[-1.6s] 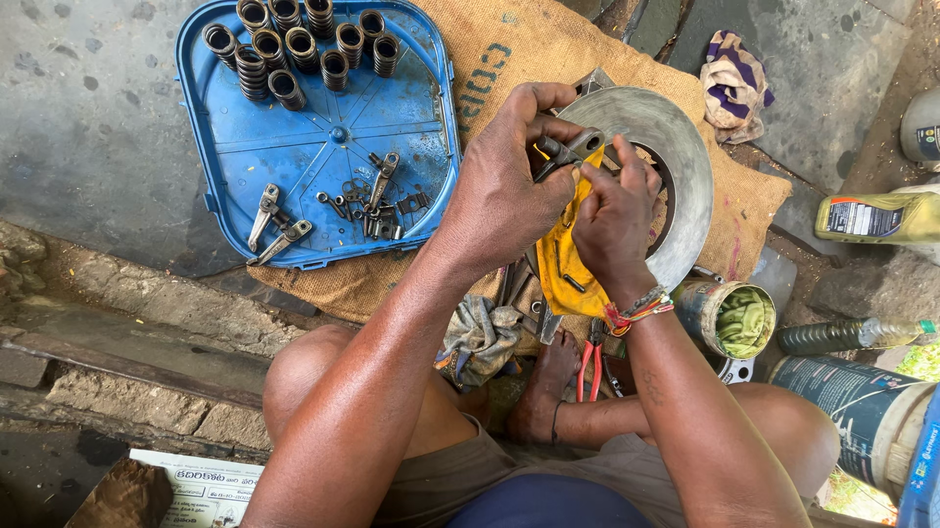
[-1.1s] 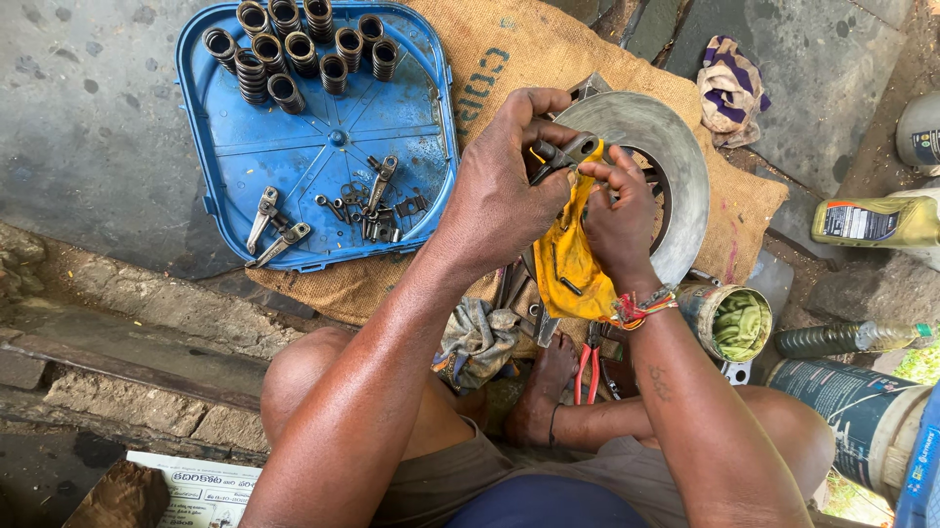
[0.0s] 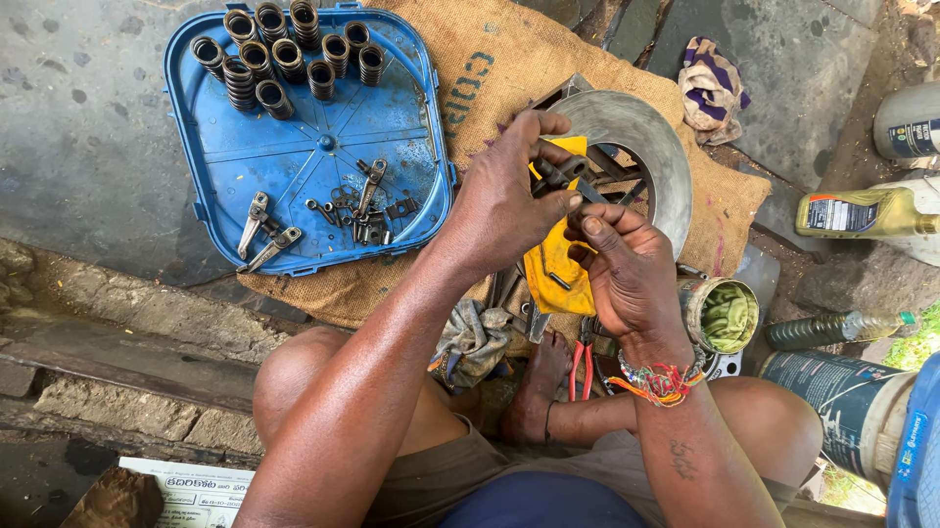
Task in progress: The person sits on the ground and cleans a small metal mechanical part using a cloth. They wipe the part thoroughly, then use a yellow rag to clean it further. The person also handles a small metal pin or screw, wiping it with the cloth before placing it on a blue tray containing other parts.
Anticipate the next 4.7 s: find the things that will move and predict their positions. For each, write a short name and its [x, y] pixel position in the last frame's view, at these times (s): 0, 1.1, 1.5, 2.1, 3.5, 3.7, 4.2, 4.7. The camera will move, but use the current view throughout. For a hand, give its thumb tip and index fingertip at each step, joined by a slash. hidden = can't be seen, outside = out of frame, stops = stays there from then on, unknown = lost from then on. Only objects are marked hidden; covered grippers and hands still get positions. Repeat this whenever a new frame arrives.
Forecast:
small metal rocker arm: [561, 175] [565, 181] [561, 177] [566, 187] stops
left hand: [572, 201]/[559, 127] [575, 212]/[567, 140] [561, 201]/[562, 131] [557, 207]/[565, 136] stops
right hand: [594, 223]/[585, 213] [587, 225]/[577, 211] [588, 228]/[581, 211] [601, 209]/[595, 198] [587, 199]/[591, 193] [592, 199]/[596, 194] [599, 201]/[601, 189] [602, 199]/[600, 188]

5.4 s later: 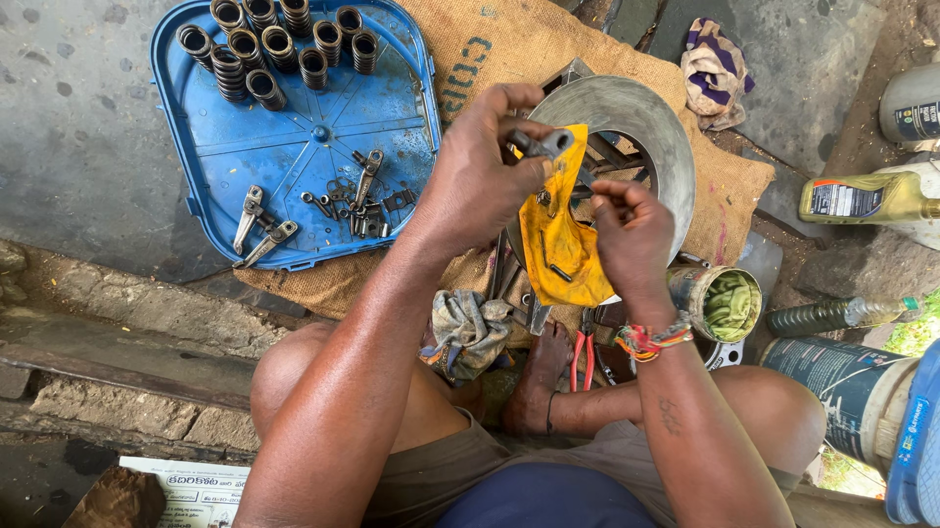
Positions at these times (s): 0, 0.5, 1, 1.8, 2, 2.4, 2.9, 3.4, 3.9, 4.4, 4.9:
right hand: [593, 199]/[593, 190] [567, 173]/[565, 160] [566, 161]/[565, 150] [559, 163]/[570, 158] [564, 154]/[565, 163] [559, 163]/[569, 154] [583, 141]/[578, 144] [621, 178]/[606, 146] [592, 186]/[583, 143] [579, 190]/[577, 138] [571, 192]/[578, 139]

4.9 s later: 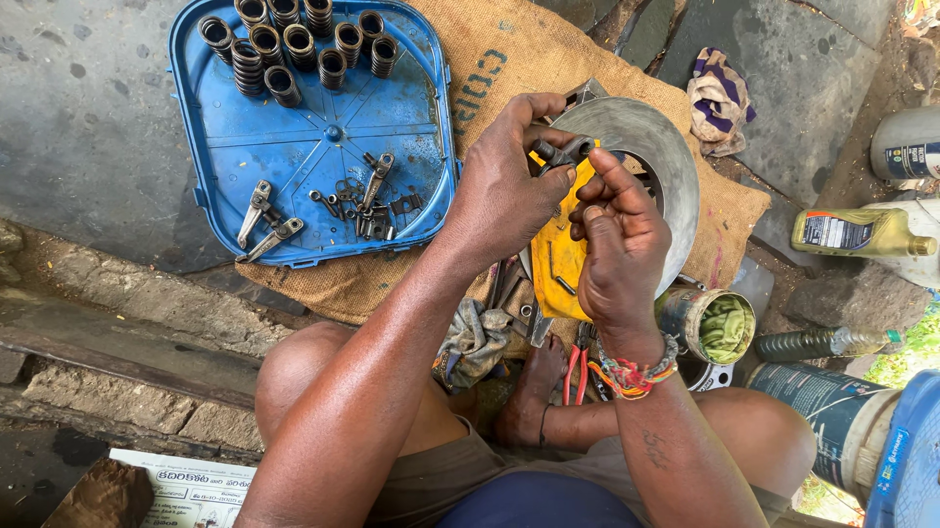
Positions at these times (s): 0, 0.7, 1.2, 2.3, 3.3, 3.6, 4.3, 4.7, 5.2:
yellow rag: [555, 260] [555, 260] [555, 260] [555, 260] [560, 240] [568, 210] [570, 241] [578, 266] [564, 258]
right hand: [586, 211]/[597, 160] [578, 214]/[594, 150] [572, 220]/[594, 156] [598, 215]/[606, 149] [568, 248]/[576, 227] [529, 229]/[543, 222] [523, 260]/[532, 239] [593, 279]/[598, 259] [563, 256]/[562, 232]

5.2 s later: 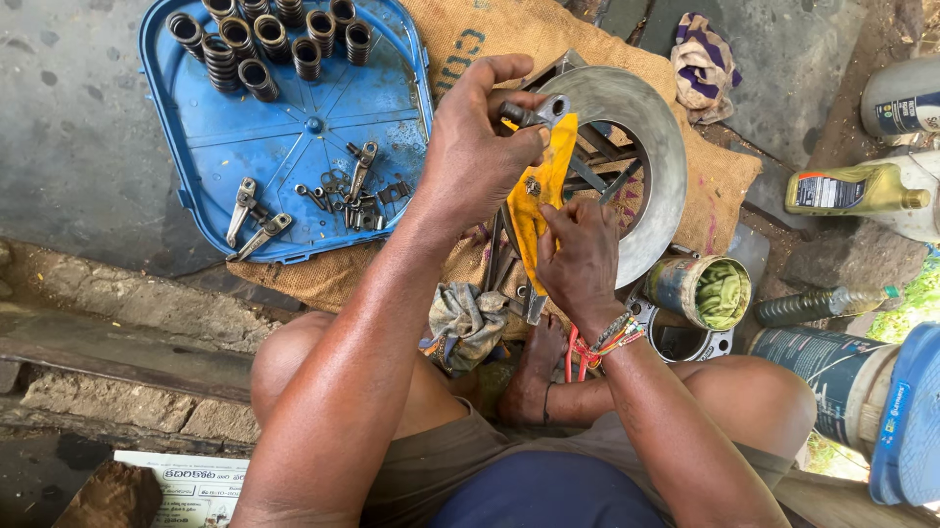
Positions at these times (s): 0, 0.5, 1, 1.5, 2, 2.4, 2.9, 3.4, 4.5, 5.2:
small metal rocker arm: [536, 113] [537, 111] [540, 110] [546, 128] [552, 140] stops
yellow rag: [533, 216] [524, 237] stops
left hand: [540, 138]/[522, 63] [541, 137]/[523, 62] [543, 136]/[527, 61] [549, 151]/[536, 82] [554, 160]/[539, 89] [557, 168]/[543, 101] [557, 168]/[540, 101] [551, 166]/[538, 97] [558, 172]/[544, 103] [560, 168]/[547, 100]
right hand: [548, 232]/[545, 208] [565, 219]/[560, 201] [553, 210]/[553, 202] [600, 180]/[599, 175] [602, 157]/[600, 153] [589, 146]/[590, 138] [584, 146]/[589, 141] [588, 149]/[584, 138] [587, 152]/[590, 142] [600, 163]/[597, 159]

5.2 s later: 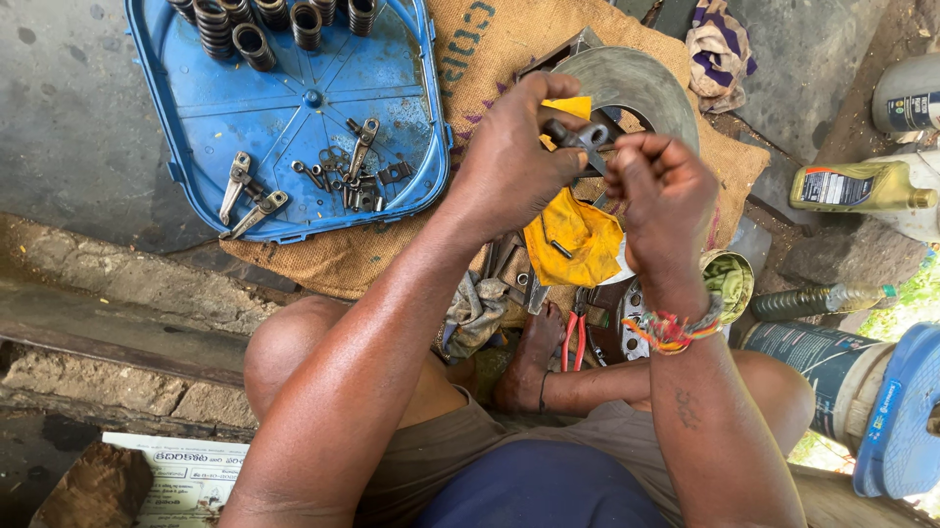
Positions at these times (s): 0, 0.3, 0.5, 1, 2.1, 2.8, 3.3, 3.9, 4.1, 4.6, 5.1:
thin metal pin: hidden hidden hidden hidden [608, 143] [613, 142] [612, 140] [658, 134] [654, 127] [619, 133] [619, 134]
left hand: [580, 159]/[570, 87] [574, 141]/[560, 67] [570, 149]/[557, 78] [569, 146]/[552, 74] [583, 158]/[569, 93] [589, 162]/[573, 94] [587, 162]/[572, 97] [592, 157]/[577, 99] stops
right hand: [620, 155]/[617, 151] [553, 233]/[562, 230] [537, 221]/[551, 221] [538, 225]/[547, 224] [622, 157]/[631, 144] [621, 151]/[631, 143] [621, 151]/[630, 141] [681, 134]/[691, 130] [657, 130]/[670, 124] [624, 138]/[641, 131] [627, 137]/[644, 128]

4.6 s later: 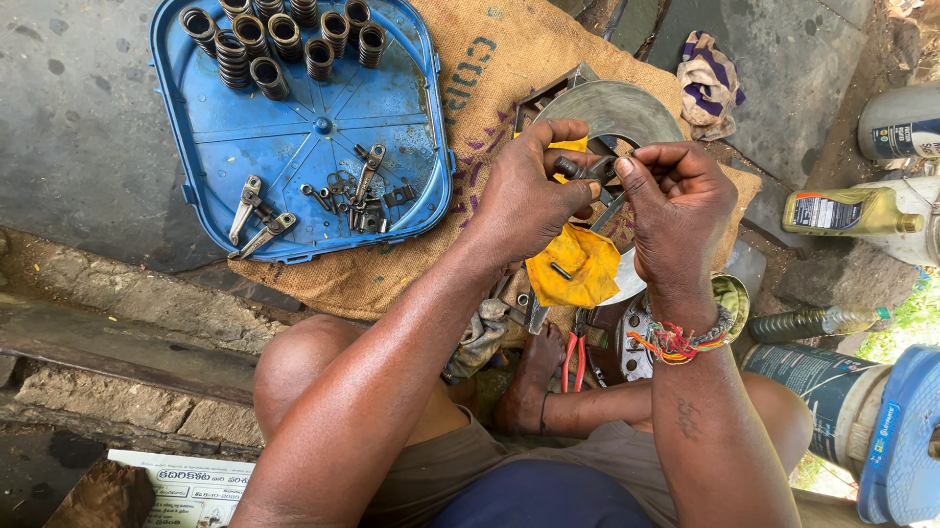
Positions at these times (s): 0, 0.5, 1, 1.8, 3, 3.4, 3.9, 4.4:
thin metal pin: [618, 158] [618, 159] [623, 156] [640, 177] [620, 178] [620, 180] [664, 180] [622, 170]
right hand: [623, 163]/[639, 156] [626, 163]/[642, 154] [629, 161]/[642, 157] [658, 178]/[667, 168] [635, 180]/[635, 172] [636, 181]/[638, 174] [684, 172]/[685, 161] [634, 170]/[637, 167]

